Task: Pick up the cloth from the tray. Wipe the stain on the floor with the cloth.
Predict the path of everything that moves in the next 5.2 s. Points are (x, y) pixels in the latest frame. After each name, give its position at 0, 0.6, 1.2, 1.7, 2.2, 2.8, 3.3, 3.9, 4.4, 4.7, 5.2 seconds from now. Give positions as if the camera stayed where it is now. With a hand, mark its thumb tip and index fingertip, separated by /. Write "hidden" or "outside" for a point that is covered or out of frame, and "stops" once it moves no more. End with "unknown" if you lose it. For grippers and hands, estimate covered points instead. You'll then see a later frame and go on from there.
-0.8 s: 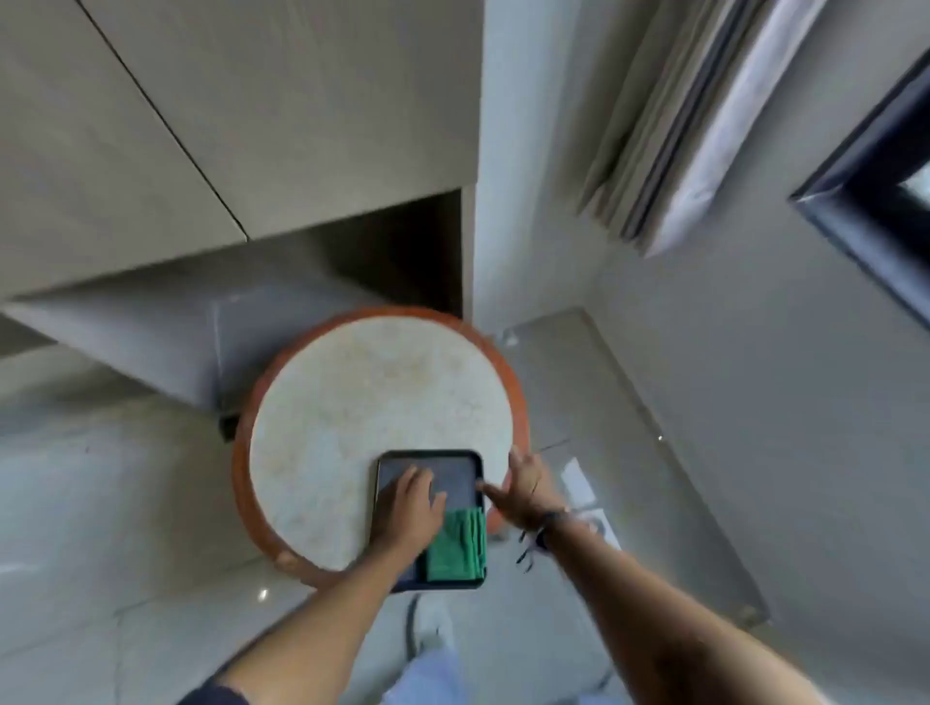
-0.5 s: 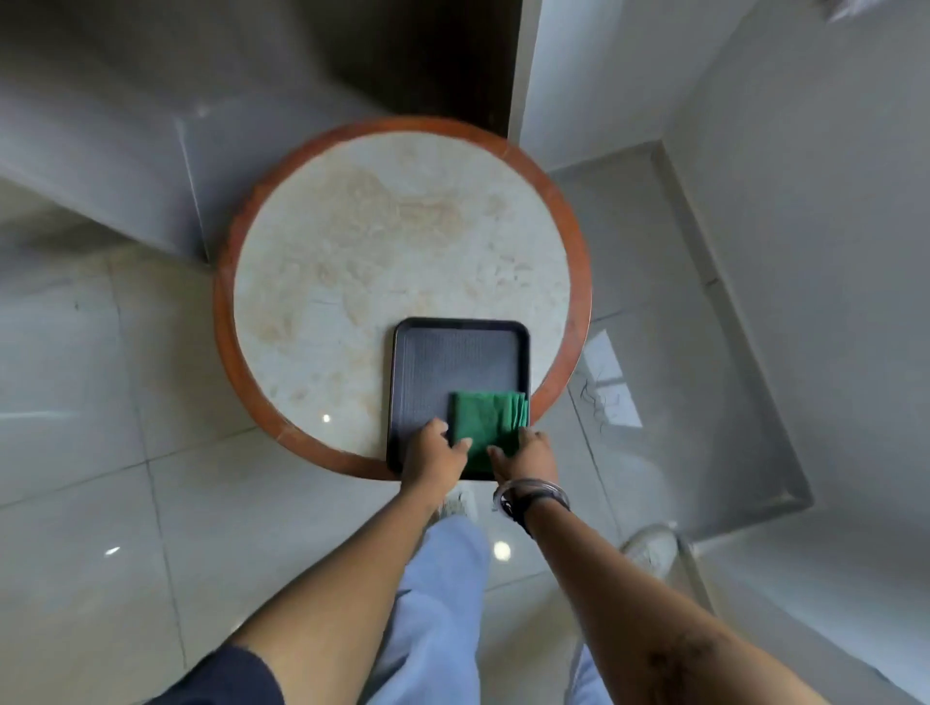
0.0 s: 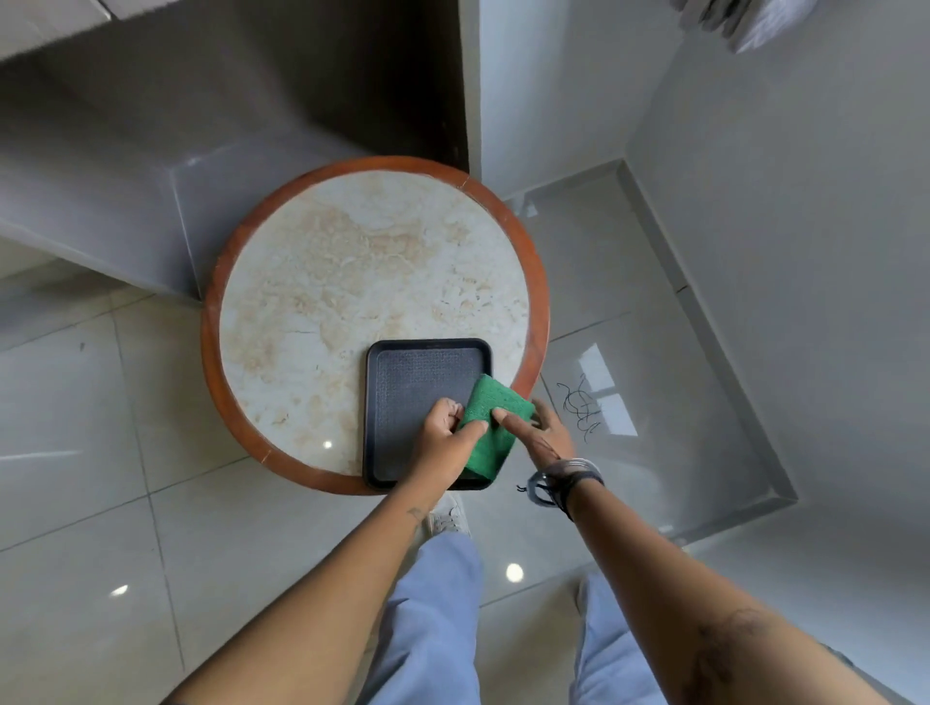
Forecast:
folded green cloth: (494, 424) (652, 431) (596, 385) (589, 386) (604, 392) (614, 423) (606, 434) (587, 430) (573, 381) (591, 435) (611, 405)
left hand: (483, 424)/(471, 423) (635, 425)/(623, 430) (557, 431)/(538, 375) (552, 437)/(535, 375) (553, 436)/(534, 374) (554, 436)/(534, 374) (553, 435)/(534, 375) (554, 436)/(534, 374) (552, 436)/(535, 374) (550, 437)/(535, 375) (539, 438)/(536, 376)
right hand: (494, 414)/(509, 407) (647, 438)/(647, 428) (584, 399)/(591, 387) (567, 403)/(581, 376) (592, 414)/(599, 384) (581, 410)/(618, 416) (597, 449)/(611, 421) (581, 450)/(589, 421) (553, 401)/(563, 374) (583, 459)/(590, 431) (581, 397)/(612, 394)

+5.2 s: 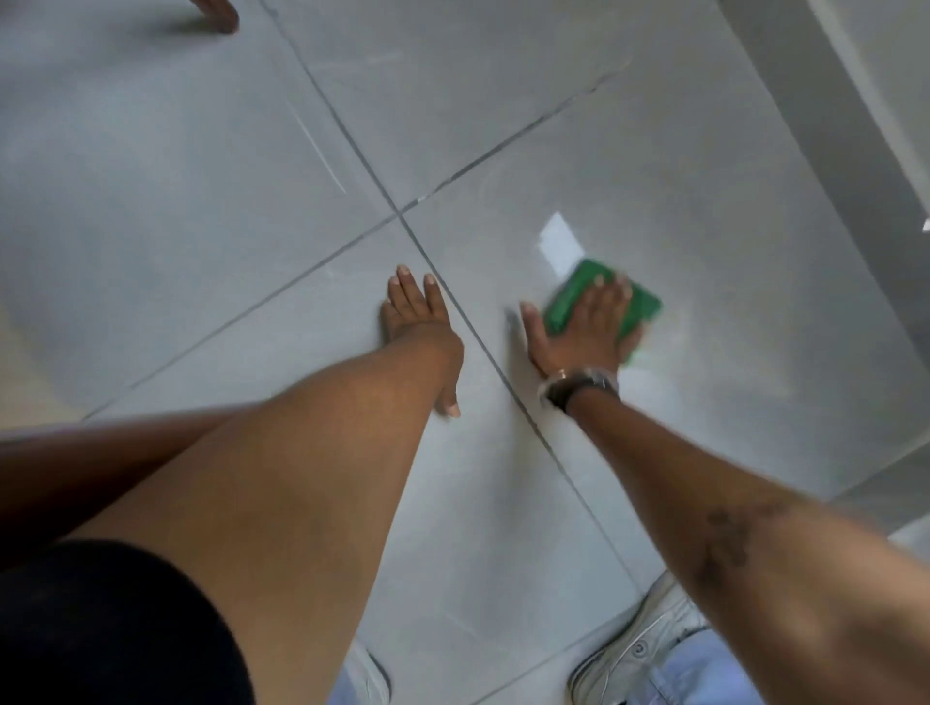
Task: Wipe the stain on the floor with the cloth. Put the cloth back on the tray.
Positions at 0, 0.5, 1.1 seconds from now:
folded green cloth: (602, 311) (598, 434) (630, 704)
left hand: (450, 419)/(421, 278) (449, 404)/(424, 318) outside
right hand: (530, 307)/(599, 285) (591, 486)/(592, 433) outside/(571, 596)

